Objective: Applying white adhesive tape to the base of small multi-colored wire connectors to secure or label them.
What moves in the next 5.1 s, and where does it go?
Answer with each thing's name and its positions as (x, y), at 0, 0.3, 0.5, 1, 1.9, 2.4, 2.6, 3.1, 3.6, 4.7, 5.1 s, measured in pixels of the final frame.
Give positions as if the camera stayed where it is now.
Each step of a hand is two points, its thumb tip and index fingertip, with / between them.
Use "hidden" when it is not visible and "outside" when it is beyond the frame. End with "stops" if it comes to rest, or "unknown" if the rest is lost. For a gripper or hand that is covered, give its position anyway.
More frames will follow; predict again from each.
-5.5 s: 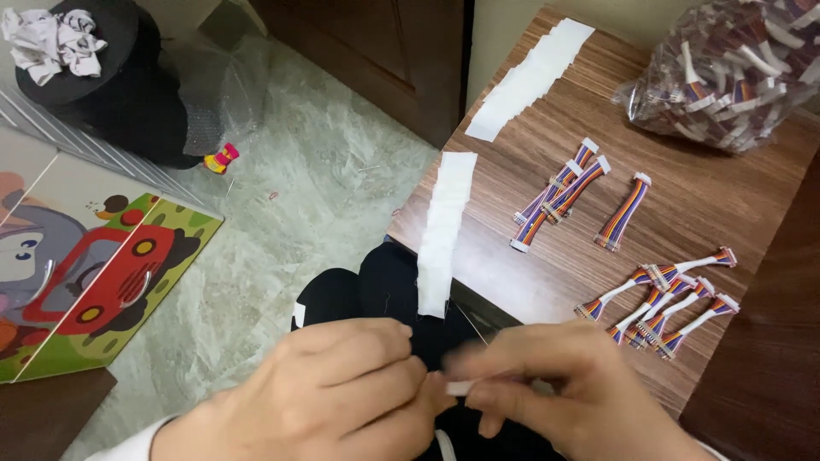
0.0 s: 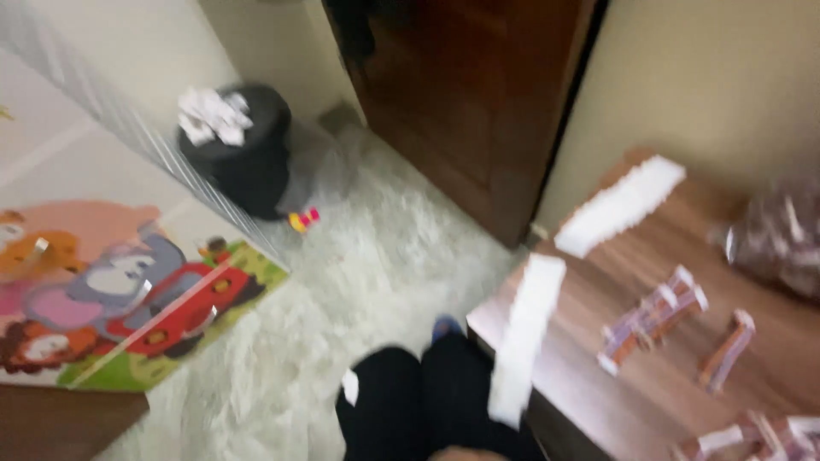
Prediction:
multi-colored wire connector: (726, 351) (726, 351) (726, 351) (726, 351) (726, 351) (726, 351) (726, 351) (705, 355) outside outside (530, 435)

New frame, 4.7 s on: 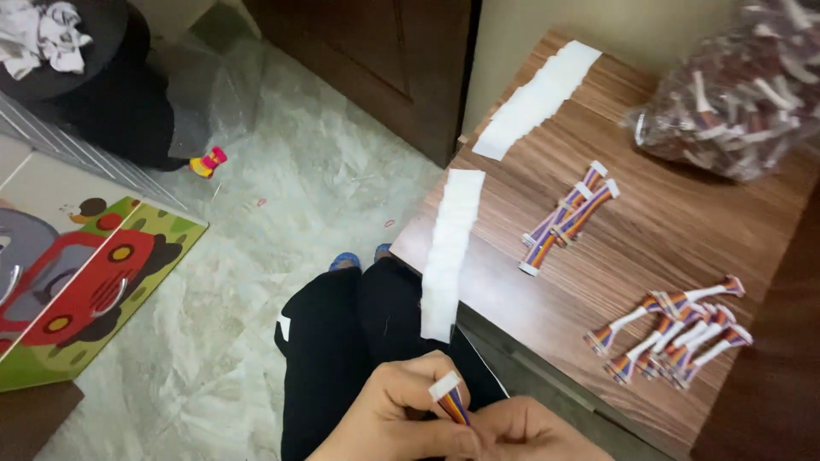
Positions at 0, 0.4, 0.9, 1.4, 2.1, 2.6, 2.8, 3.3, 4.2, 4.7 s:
multi-colored wire connector: (464, 417) (487, 345) (477, 321) (476, 319) (476, 317) (483, 320) (494, 348) (478, 351) (456, 342) (443, 353)
piece of white adhesive tape: hidden (435, 321) (437, 318) (440, 318) (440, 318) (424, 386) (440, 373) (449, 371) (449, 354) (442, 354)
left hand: (473, 445)/(469, 437) (423, 319)/(426, 310) (438, 310)/(444, 294) (439, 309)/(441, 301) (441, 310)/(442, 287) (420, 410)/(413, 397) (438, 368)/(426, 351) (442, 371)/(441, 379) (460, 349)/(448, 369) (433, 315)/(445, 353)

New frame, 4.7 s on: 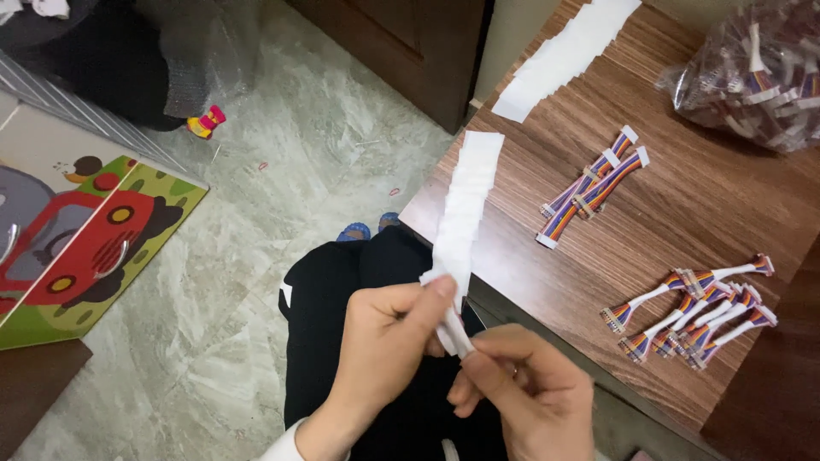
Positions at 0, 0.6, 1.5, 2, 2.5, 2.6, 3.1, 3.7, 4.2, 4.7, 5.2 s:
multi-colored wire connector: (455, 333) (448, 360) (468, 409) (453, 390) (449, 393) (453, 394) (446, 392) (458, 397) (466, 393) (465, 358) (464, 332)
piece of white adhesive tape: (454, 333) (455, 347) (468, 409) (456, 390) (446, 392) (450, 394) (449, 392) (458, 397) (466, 393) (464, 357) (462, 329)
left hand: (445, 292)/(456, 332) (440, 388)/(458, 376) (450, 428)/(436, 431) (430, 413)/(435, 406) (433, 407)/(424, 402) (439, 411)/(440, 397) (428, 403)/(421, 404) (442, 393)/(440, 390) (455, 395)/(458, 381) (466, 368)/(418, 379) (488, 350)/(489, 326)
right hand: (477, 360)/(474, 347) (486, 397)/(470, 392) (480, 424)/(473, 423) (477, 401)/(469, 392) (476, 415)/(468, 405) (476, 411)/(468, 408) (456, 407)/(456, 392) (475, 401)/(466, 402) (476, 408)/(472, 400) (461, 409)/(460, 415) (477, 363)/(463, 337)

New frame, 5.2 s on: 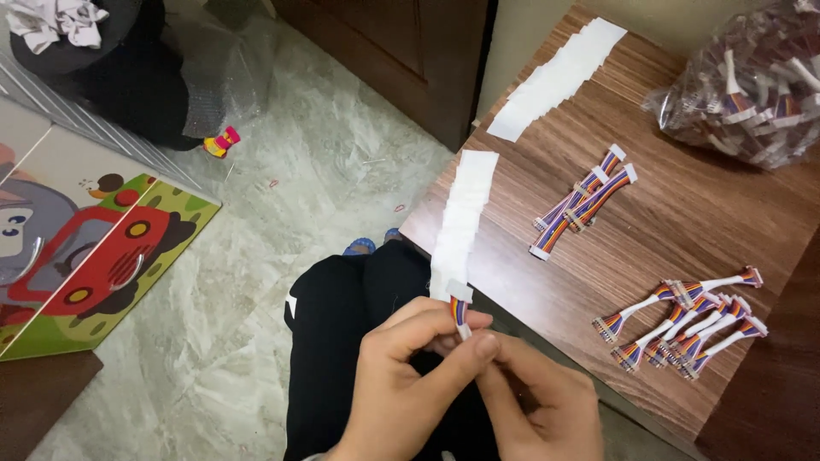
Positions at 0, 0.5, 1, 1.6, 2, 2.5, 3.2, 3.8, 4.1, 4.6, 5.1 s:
multi-colored wire connector: (466, 336) (474, 330) (469, 336) (465, 334) (463, 334) (441, 344) (505, 359) (500, 353) (511, 360) (488, 348) (512, 365)
piece of white adhesive tape: (465, 333) (471, 326) (466, 327) (461, 328) (462, 332) (441, 335) (503, 361) (500, 353) (509, 368) (488, 345) (513, 373)
left hand: (489, 352)/(490, 330) (457, 340)/(448, 304) (470, 328)/(468, 323) (462, 354)/(461, 317) (450, 322)/(471, 320) (442, 326)/(458, 345) (501, 395)/(504, 402) (500, 395)/(505, 402) (518, 404)/(524, 401) (479, 374)/(499, 399) (515, 398)/(528, 358)
right hand: (479, 366)/(466, 342) (477, 357)/(481, 325) (473, 362)/(479, 338) (467, 363)/(461, 341) (478, 346)/(459, 343) (487, 354)/(473, 348) (526, 313)/(495, 346) (504, 347)/(481, 350) (518, 334)/(495, 370) (512, 342)/(462, 319) (520, 328)/(490, 367)

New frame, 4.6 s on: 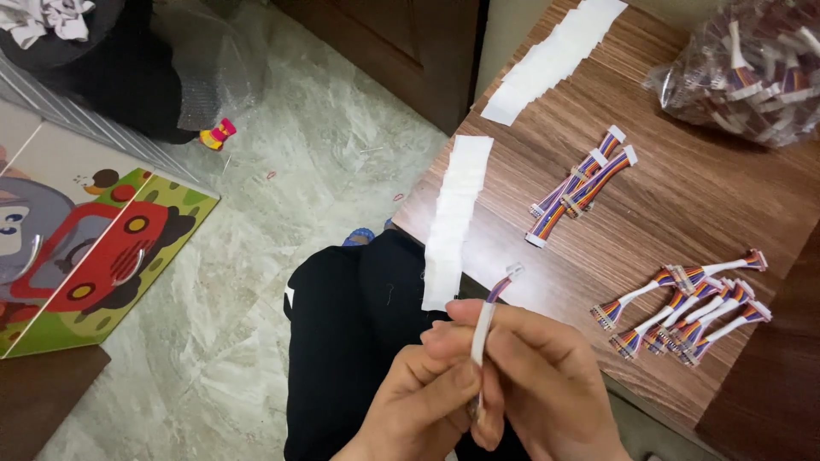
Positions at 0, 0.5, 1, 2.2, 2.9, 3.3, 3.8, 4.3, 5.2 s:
multi-colored wire connector: (480, 339) (505, 357) (497, 345) (519, 347) (460, 343) (449, 346) (446, 338) (444, 328) (702, 316)
piece of white adhesive tape: (480, 337) (507, 364) (496, 330) (519, 352) (460, 342) (450, 358) (447, 340) (444, 328) (702, 316)
multi-colored wire connector: (548, 219) (548, 219) (548, 219) (548, 219) (548, 219) (548, 219) (548, 219) (548, 219) (525, 217)
left hand: (471, 367)/(493, 391) (509, 389)/(523, 348) (503, 384)/(511, 400) (479, 367)/(496, 372) (449, 309)/(475, 305) (453, 332)/(452, 310) (446, 297)/(461, 281) (443, 287)/(461, 282) (532, 218)/(520, 217)
right hand: (504, 333)/(453, 311) (513, 318)/(483, 359) (495, 329)/(477, 348) (508, 316)/(481, 325) (468, 358)/(441, 372) (458, 378)/(428, 389) (448, 372)/(431, 356) (458, 371)/(454, 335) (715, 343)/(668, 327)

